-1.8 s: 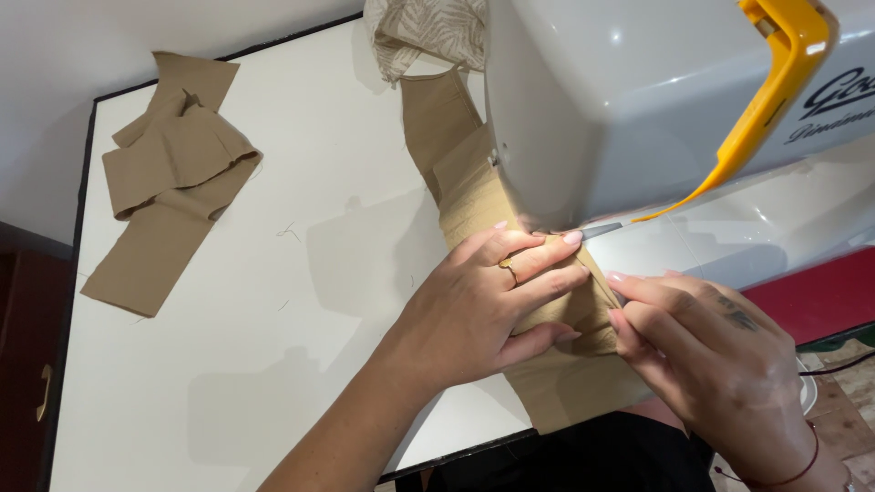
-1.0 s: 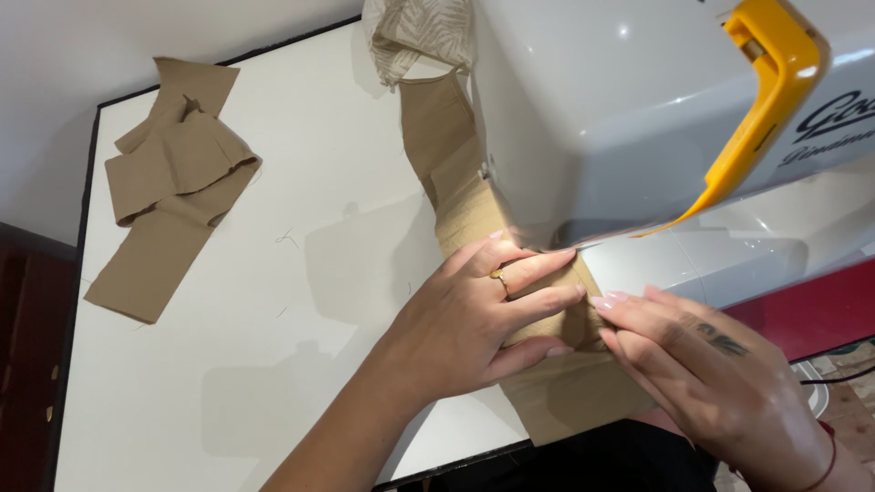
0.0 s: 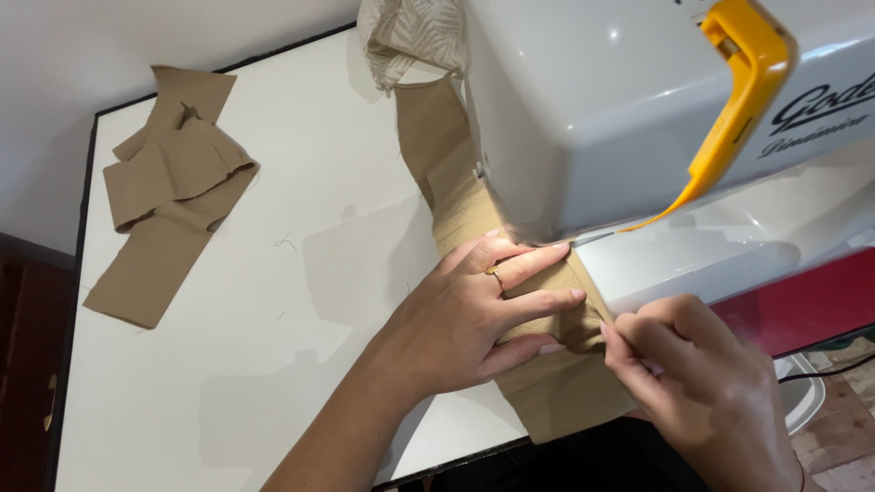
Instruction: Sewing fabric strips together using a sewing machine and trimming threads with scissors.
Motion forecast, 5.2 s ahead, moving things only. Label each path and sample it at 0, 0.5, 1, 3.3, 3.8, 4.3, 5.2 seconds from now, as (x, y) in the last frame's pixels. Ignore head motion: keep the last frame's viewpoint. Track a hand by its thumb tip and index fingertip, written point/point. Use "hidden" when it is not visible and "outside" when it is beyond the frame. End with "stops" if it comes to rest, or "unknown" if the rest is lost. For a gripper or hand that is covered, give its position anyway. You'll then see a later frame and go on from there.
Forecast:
left hand: (551, 338)/(574, 299) (546, 341)/(570, 299) (560, 343)/(580, 299) (584, 344)/(590, 259) (574, 324)/(588, 273) (570, 318)/(587, 291) (582, 324)/(575, 269)
right hand: (619, 329)/(622, 351) (607, 341)/(599, 341) (629, 356)/(610, 354) (821, 78)/(754, 62) (617, 341)/(638, 359) (624, 334)/(623, 346) (611, 354)/(617, 356)

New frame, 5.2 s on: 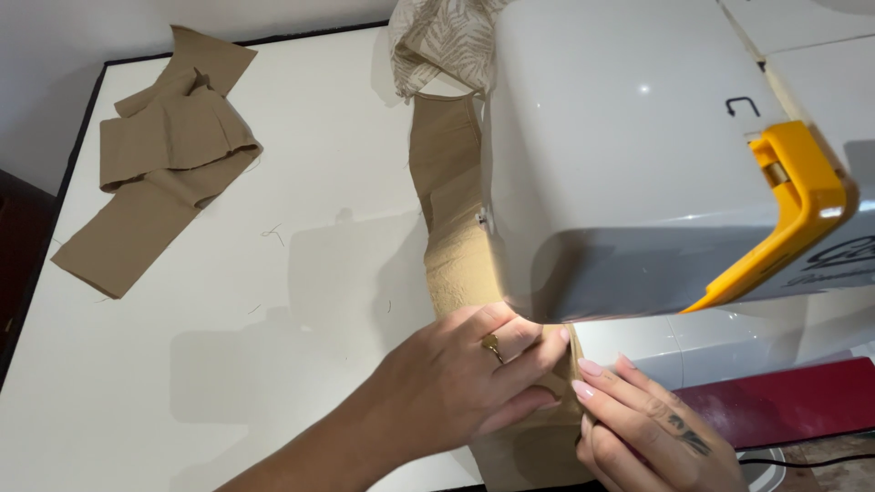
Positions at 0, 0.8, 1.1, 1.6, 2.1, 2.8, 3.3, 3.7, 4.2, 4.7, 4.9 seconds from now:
tan fabric strip: (469, 284) (469, 288) (464, 284) (465, 280) (463, 277) (465, 263) (466, 255) (470, 252) (468, 243) (465, 243) (463, 267)
left hand: (554, 389)/(557, 333) (538, 394)/(567, 344) (528, 390)/(547, 353) (526, 386)/(542, 354) (523, 379)/(529, 357) (518, 374)/(509, 350) (511, 357)/(500, 337) (509, 353)/(499, 326) (507, 352)/(501, 310) (509, 353)/(499, 311) (534, 374)/(527, 350)
right hand: (578, 425)/(584, 428) (581, 443)/(589, 442) (573, 434)/(577, 433) (561, 414)/(563, 430) (555, 419)/(577, 431) (557, 398)/(572, 412) (554, 391)/(570, 389) (551, 386)/(569, 381) (551, 384)/(583, 374) (555, 380)/(583, 376) (567, 399)/(591, 366)

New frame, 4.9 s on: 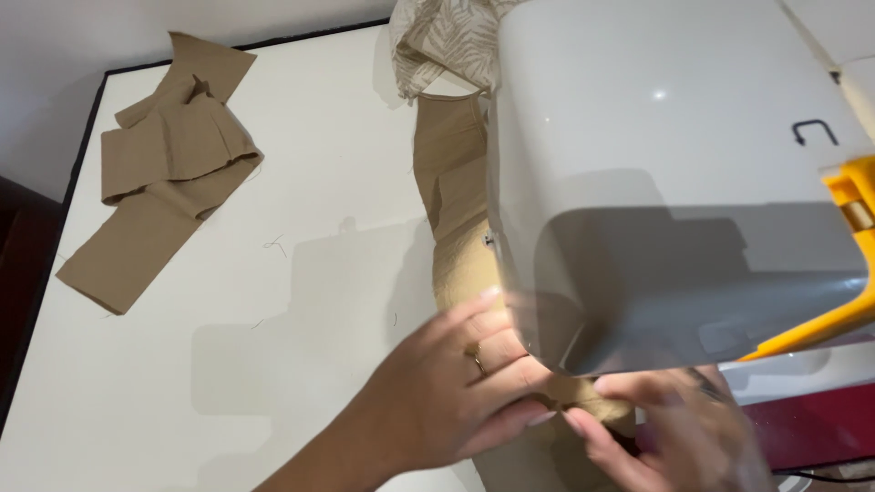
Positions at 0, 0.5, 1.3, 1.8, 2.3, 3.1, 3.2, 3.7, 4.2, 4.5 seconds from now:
tan fabric strip: (468, 280) (481, 288) (478, 297) (477, 299) (478, 305) (472, 289) (469, 291) (466, 286) (468, 280) (467, 274)
left hand: (544, 399)/(536, 372) (539, 394)/(569, 364) (536, 392)/(563, 346) (532, 389)/(571, 355) (536, 417)/(583, 397) (532, 401)/(560, 361) (537, 408)/(568, 352) (550, 404)/(577, 365) (552, 400)/(542, 378) (553, 393)/(526, 378)
right hand: (580, 418)/(606, 383) (606, 433)/(640, 461) (627, 452)/(635, 483) (618, 458)/(616, 454) (611, 461)/(616, 464) (599, 480)/(611, 478) (596, 477)/(606, 467) (585, 458)/(590, 469) (590, 440)/(589, 463) (591, 432)/(590, 440)

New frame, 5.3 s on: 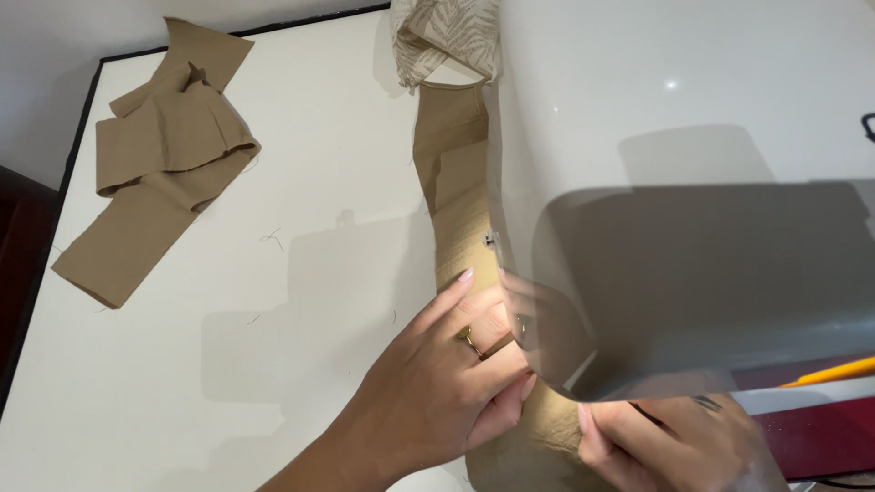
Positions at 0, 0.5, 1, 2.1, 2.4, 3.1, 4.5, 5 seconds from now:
tan fabric strip: (472, 262) (471, 254) (477, 288) (478, 300) (477, 300) (480, 304) (497, 267) (494, 267)
left hand: (525, 371)/(503, 375) (510, 352)/(501, 350) (520, 391)/(547, 371) (557, 386)/(559, 348) (560, 386)/(555, 347) (556, 397)/(578, 368) (550, 375)/(563, 332) (543, 373)/(566, 335)
right hand: (604, 405)/(609, 429) (594, 397)/(609, 421) (591, 442)/(632, 473) (629, 477)/outside (630, 480)/outside (633, 473)/outside (629, 377)/(630, 437) (587, 418)/(601, 434)

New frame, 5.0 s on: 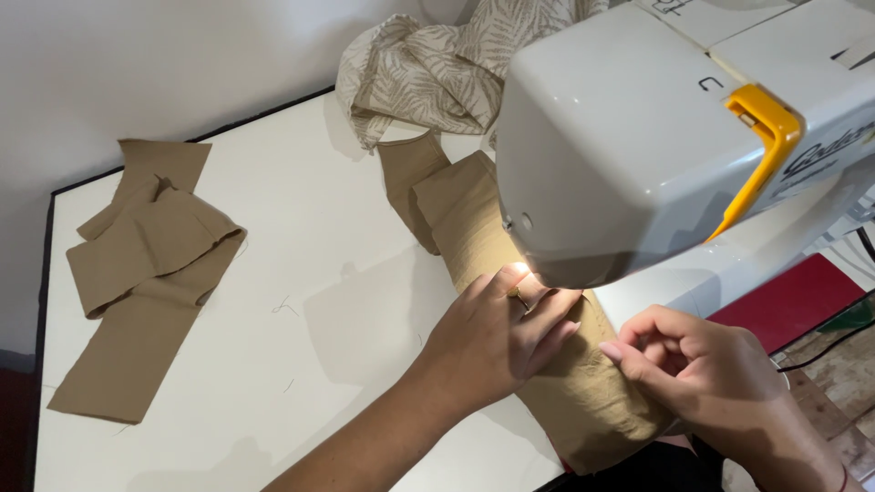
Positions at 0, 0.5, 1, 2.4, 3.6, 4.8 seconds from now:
left hand: (569, 321)/(575, 287) (573, 325)/(552, 299) (569, 324)/(548, 313) (574, 330)/(543, 321) (574, 340)/(555, 301) (567, 326)/(559, 314)
right hand: (608, 354)/(622, 365) (637, 352)/(638, 355) (612, 343)/(639, 357) (628, 340)/(641, 354) (626, 323)/(635, 339) (623, 355)/(624, 353)

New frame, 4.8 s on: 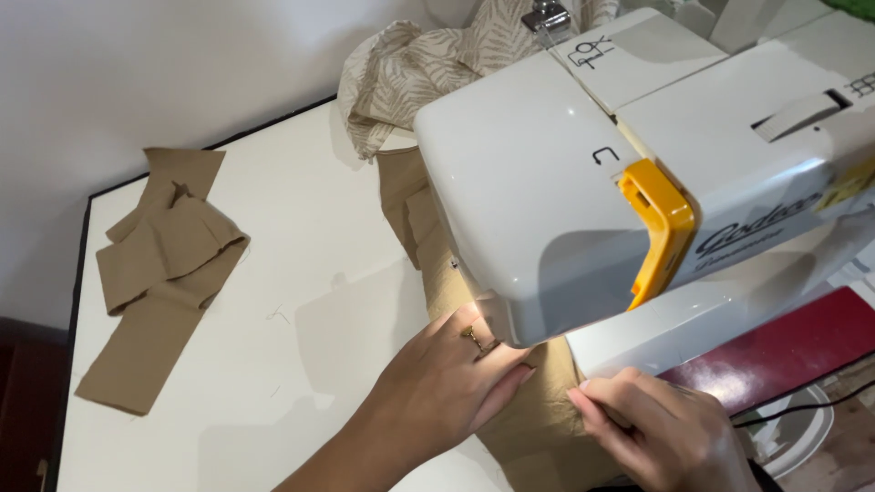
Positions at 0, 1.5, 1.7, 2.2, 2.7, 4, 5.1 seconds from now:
tan fabric strip: (457, 298) (457, 312) (462, 309) (457, 310) (462, 315) (467, 331) (465, 325)
left hand: (526, 364)/(520, 351) (524, 338)/(539, 363) (536, 362)/(551, 381) (582, 378)/(563, 398) (557, 364)/(566, 384) (558, 404)/(572, 419) (570, 399)/(514, 406)
right hand: (584, 399)/(586, 396) (604, 428)/(596, 435) (597, 421)/(618, 432) (610, 411)/(630, 445) (603, 417)/(620, 441) (592, 375)/(580, 380) (584, 389)/(571, 385)

